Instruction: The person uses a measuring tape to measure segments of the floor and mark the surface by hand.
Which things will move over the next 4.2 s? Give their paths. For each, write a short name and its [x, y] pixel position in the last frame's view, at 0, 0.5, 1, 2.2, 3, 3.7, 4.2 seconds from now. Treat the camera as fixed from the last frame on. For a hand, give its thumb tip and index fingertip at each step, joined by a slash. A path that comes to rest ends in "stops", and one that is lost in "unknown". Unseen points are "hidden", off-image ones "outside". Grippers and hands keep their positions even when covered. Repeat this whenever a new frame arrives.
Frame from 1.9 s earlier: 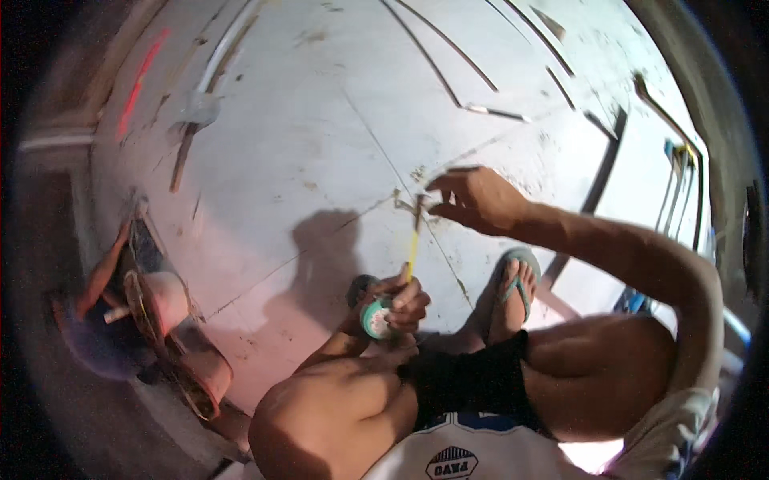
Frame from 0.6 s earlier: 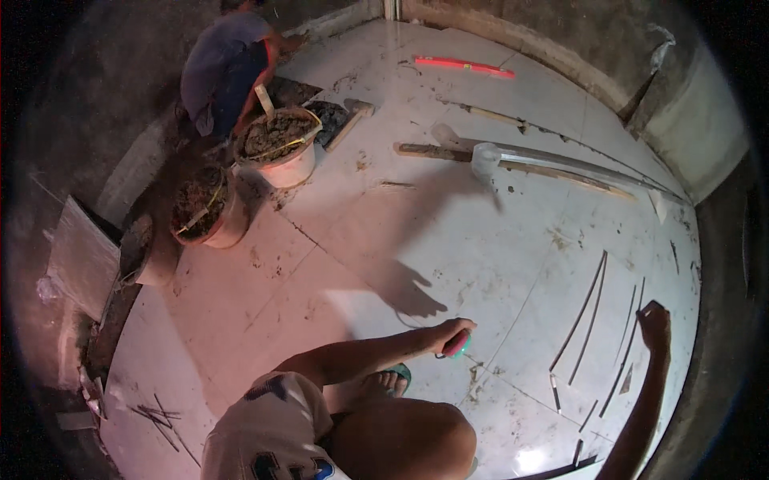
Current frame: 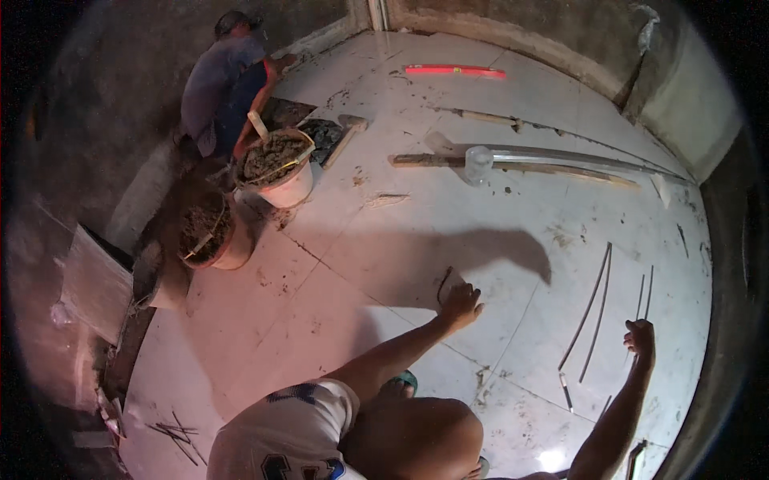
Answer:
left hand: [480, 307]/[474, 297] [386, 401]/[376, 400] [568, 313]/[545, 329] [534, 253]/[523, 238] [542, 264]/[531, 249] stops
right hand: [627, 322]/[629, 328] [633, 348]/[632, 355] [642, 341]/[641, 347] [658, 370]/[657, 375] [648, 370]/[646, 375] [640, 359]/[639, 368] [646, 361]/[643, 371]

